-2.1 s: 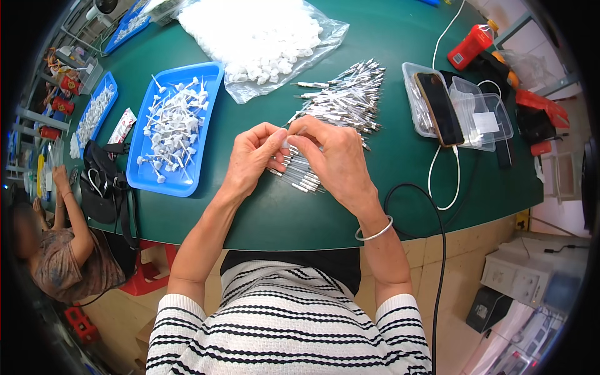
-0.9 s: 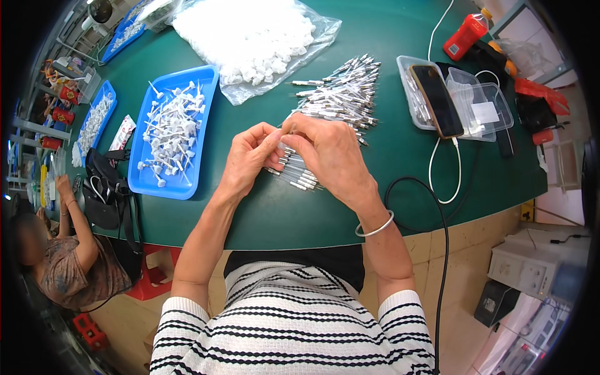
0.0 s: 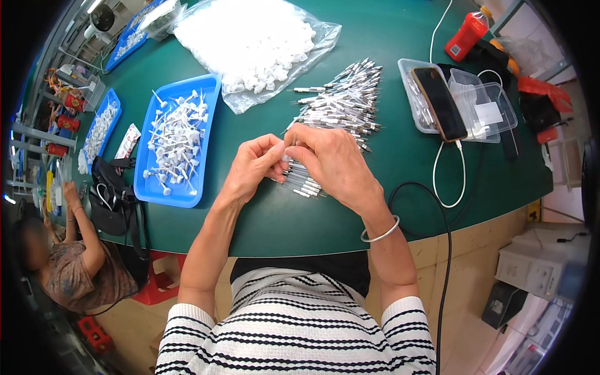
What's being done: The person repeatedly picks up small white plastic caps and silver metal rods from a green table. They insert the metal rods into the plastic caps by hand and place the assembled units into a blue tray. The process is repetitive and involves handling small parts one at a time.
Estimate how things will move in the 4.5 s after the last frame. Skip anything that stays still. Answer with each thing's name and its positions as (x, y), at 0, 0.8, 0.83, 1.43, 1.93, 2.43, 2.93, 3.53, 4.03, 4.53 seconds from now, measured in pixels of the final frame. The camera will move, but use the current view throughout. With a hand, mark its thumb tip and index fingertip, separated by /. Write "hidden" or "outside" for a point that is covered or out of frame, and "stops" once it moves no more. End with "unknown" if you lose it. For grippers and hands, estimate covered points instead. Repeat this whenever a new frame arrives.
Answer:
white plastic cap: (285, 157) (284, 155) (284, 155) (285, 153) (285, 148) (284, 147) (283, 148) (285, 141) stops
left hand: (282, 143)/(286, 154) (280, 141)/(286, 149) (280, 141)/(286, 149) (279, 139)/(285, 149) (279, 136)/(286, 143) (277, 136)/(284, 142) (278, 138)/(283, 142) (281, 143)/(287, 136) stops

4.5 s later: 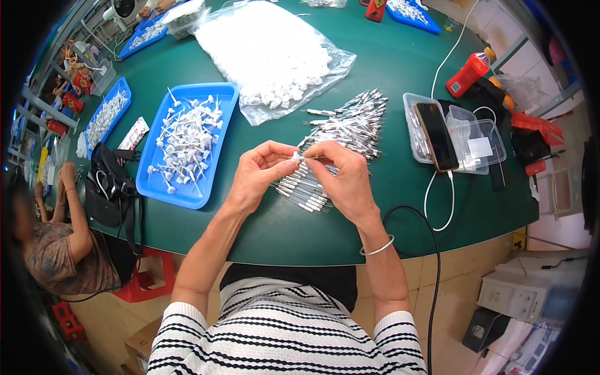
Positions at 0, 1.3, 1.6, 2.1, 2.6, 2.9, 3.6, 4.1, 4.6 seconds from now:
white plastic cap: (296, 157) (299, 162) (300, 165) (303, 169) (300, 172) (300, 175) (303, 162) (306, 152) (308, 151)
left hand: (293, 164)/(294, 152) (298, 172)/(295, 155) (298, 174)/(297, 157) (299, 179)/(300, 164) (289, 170)/(299, 165) (290, 170)/(298, 168) (294, 159)/(299, 158) (291, 157)/(291, 150) (287, 159)/(284, 156)
right hand: (311, 162)/(310, 153) (307, 167)/(308, 166) (306, 166)/(301, 165) (309, 171)/(301, 173) (307, 174)/(298, 169) (305, 176)/(297, 171) (307, 168)/(301, 166) (312, 158)/(310, 149) (311, 158)/(314, 148)

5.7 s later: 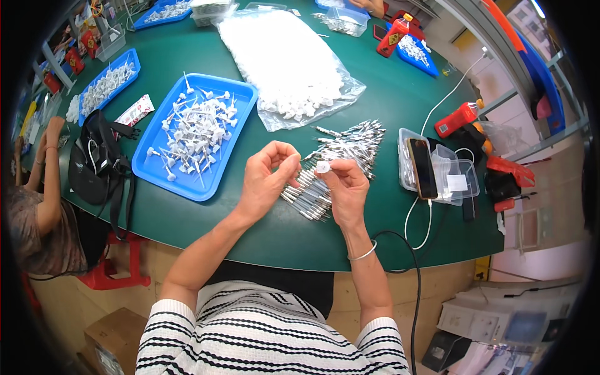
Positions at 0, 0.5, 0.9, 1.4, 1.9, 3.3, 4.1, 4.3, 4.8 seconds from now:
white plastic cap: (322, 167) (318, 167) (319, 169) (311, 161) hidden hidden hidden hidden hidden
left hand: (298, 156)/(300, 160) (310, 169)/(308, 171) (305, 157)/(306, 168) (300, 151)/(298, 164) (262, 132)/(262, 129) (328, 163)/(325, 167) (322, 165)/(322, 162) stops
right hand: (321, 174)/(326, 166) (319, 176)/(324, 168) (318, 177)/(325, 170) (318, 173)/(320, 161) (361, 159)/(358, 153) (341, 170)/(340, 161) stops

